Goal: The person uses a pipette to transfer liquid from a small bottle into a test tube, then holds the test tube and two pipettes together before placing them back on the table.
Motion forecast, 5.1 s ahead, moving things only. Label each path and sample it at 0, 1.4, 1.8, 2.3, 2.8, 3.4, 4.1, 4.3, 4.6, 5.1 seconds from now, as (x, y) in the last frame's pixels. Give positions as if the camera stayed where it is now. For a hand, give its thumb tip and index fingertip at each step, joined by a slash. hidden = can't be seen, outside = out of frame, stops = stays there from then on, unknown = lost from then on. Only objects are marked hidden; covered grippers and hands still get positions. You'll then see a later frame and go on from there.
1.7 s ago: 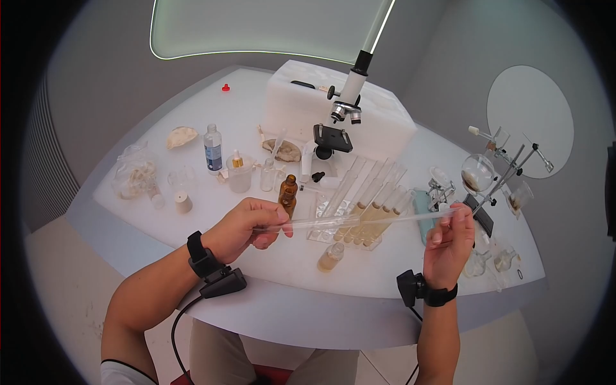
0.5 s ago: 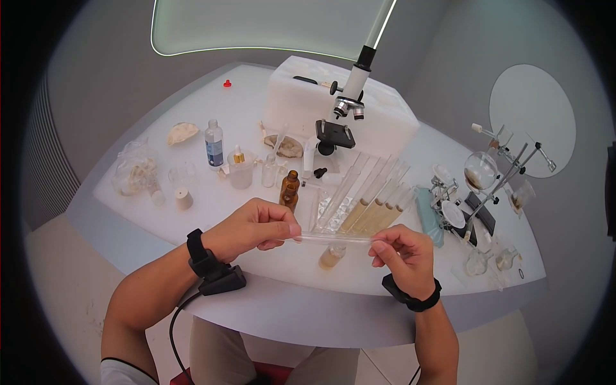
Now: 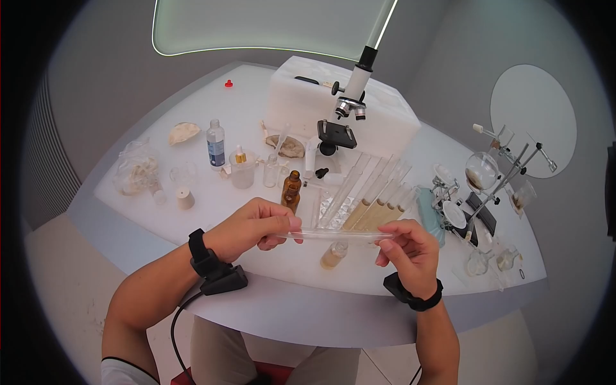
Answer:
clear glass test tube: (319, 236) (318, 235) (318, 236) (318, 235) (318, 235) (318, 235) (317, 232) (315, 229) (313, 221) (312, 209)
translucent plastic pipette: (346, 237) (338, 238) (337, 238) (337, 238) (337, 238) (338, 238) (353, 233) (380, 225) (407, 216) (405, 221)
left hand: (298, 223)/(297, 238) (291, 219)/(296, 235) (291, 219)/(296, 236) (292, 220)/(295, 236) (290, 221)/(294, 236) (291, 223)/(291, 236) (299, 223)/(293, 239) (300, 220)/(288, 239) (300, 213)/(288, 234) (291, 205)/(284, 224)
right hand: (384, 244)/(380, 232) (376, 248)/(378, 239) (376, 249)/(378, 242) (376, 249)/(375, 243) (376, 249)/(376, 242) (375, 251)/(376, 240) (390, 242)/(392, 229) (425, 219)/(421, 212) (465, 208)/(456, 203) (461, 207)/(454, 204)

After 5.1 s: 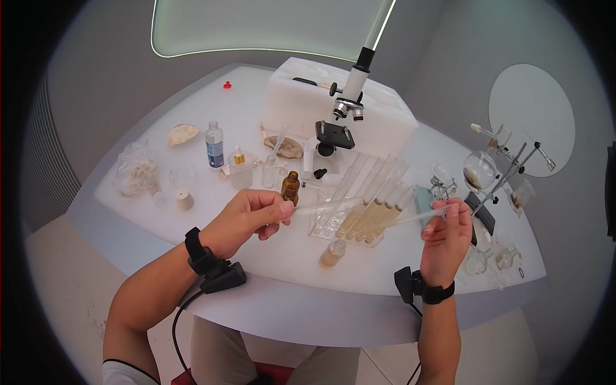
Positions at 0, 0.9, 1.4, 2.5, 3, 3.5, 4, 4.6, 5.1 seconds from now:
clear glass test tube: (310, 209) (311, 210) (311, 215) (306, 222) (308, 218) (308, 204) stops
translucent plastic pipette: (403, 220) (393, 227) (392, 229) (419, 218) (393, 220) (368, 219) (365, 225) stops
left hand: (289, 206)/(282, 224) (290, 202)/(284, 223) (292, 208)/(283, 228) (281, 214)/(286, 225) (286, 215)/(291, 222) (281, 200)/(292, 196) (280, 196)/(297, 201) (279, 195)/(297, 205) (276, 192)/(295, 204)
right hand: (459, 206)/(451, 203) (432, 214)/(431, 209) (432, 217)/(431, 211) (467, 212)/(463, 204) (436, 218)/(435, 200) (412, 224)/(407, 221) (413, 228)/(406, 238) (408, 228)/(405, 244) (408, 230)/(408, 248)

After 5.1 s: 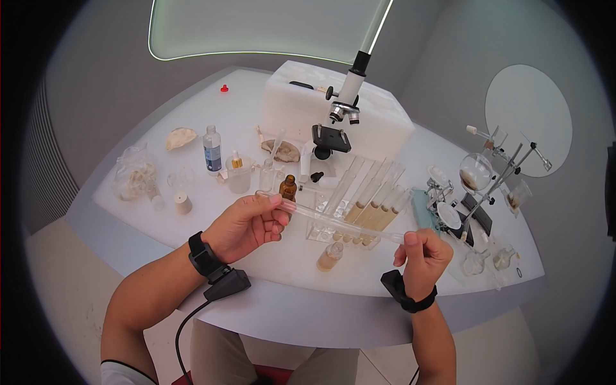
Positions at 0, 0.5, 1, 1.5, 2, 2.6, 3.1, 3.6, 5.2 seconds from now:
clear glass test tube: (305, 210) (301, 211) (298, 206) (296, 203) (294, 205) (295, 212) (296, 214) stops
translucent plastic pipette: (363, 230) (356, 227) (366, 223) (395, 214) (406, 225) (395, 228) stops
right hand: (404, 232)/(404, 250) (395, 237)/(399, 239) (398, 235)/(402, 230) (440, 217)/(436, 211) (451, 216)/(445, 212) (436, 218)/(432, 213) (433, 218)/(430, 213) (432, 218)/(428, 215) (427, 220)/(425, 217)

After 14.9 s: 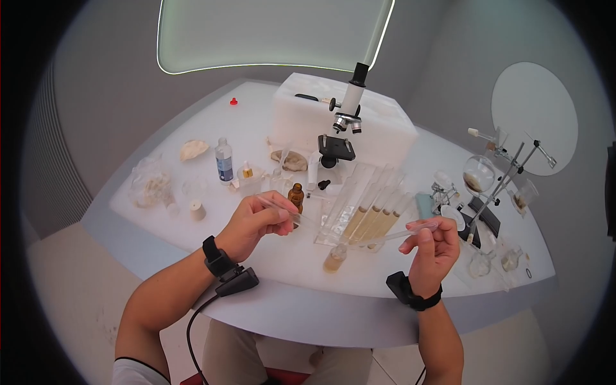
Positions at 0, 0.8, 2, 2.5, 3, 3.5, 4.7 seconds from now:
clear glass test tube: (299, 218) (300, 218) (298, 213) (297, 208) (292, 195) (298, 174) (361, 197)
left hand: (285, 213)/(293, 212) (287, 213)/(294, 212) (281, 202)/(293, 207) (251, 173)/(288, 196) (249, 185)/(281, 184) (276, 195)/(293, 196) (361, 177)/(353, 163)

